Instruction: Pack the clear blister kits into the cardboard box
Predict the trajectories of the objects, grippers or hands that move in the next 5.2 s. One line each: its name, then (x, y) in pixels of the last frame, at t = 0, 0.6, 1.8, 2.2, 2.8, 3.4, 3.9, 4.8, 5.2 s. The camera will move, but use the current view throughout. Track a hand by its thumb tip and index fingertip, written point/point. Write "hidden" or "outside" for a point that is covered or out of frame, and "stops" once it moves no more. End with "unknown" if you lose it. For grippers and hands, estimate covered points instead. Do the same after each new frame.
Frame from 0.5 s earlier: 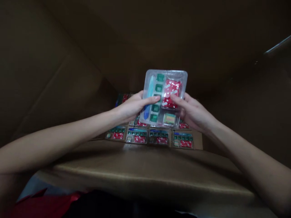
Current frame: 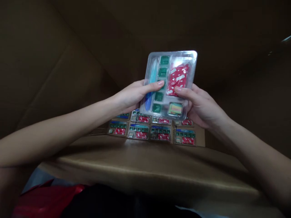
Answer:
short stack of clear blister kits: (169, 85) (180, 78) hidden hidden hidden hidden hidden hidden hidden
left hand: (166, 81)/(168, 85) (164, 78)/(163, 77) unknown
right hand: (172, 87)/(170, 82) (181, 80)/(181, 75) unknown

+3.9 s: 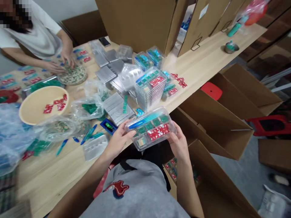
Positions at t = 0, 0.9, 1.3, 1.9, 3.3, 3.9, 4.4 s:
short stack of clear blister kits: (151, 128) (150, 78) (150, 79) (143, 81) (153, 75) (153, 74) (154, 69)
tall stack of clear blister kits: (150, 89) (150, 89) (149, 93) (143, 95) (154, 88) (155, 84) (152, 79)
left hand: (136, 131)/(133, 121) (143, 76)/(138, 82) (136, 77)/(131, 81) (145, 78)/(144, 81) (145, 73)/(145, 79) (142, 74)/(138, 78) (145, 69)/(136, 81)
right hand: (170, 132)/(170, 122) (163, 74)/(160, 75) (171, 71)/(162, 74) (166, 92)/(159, 96) unknown

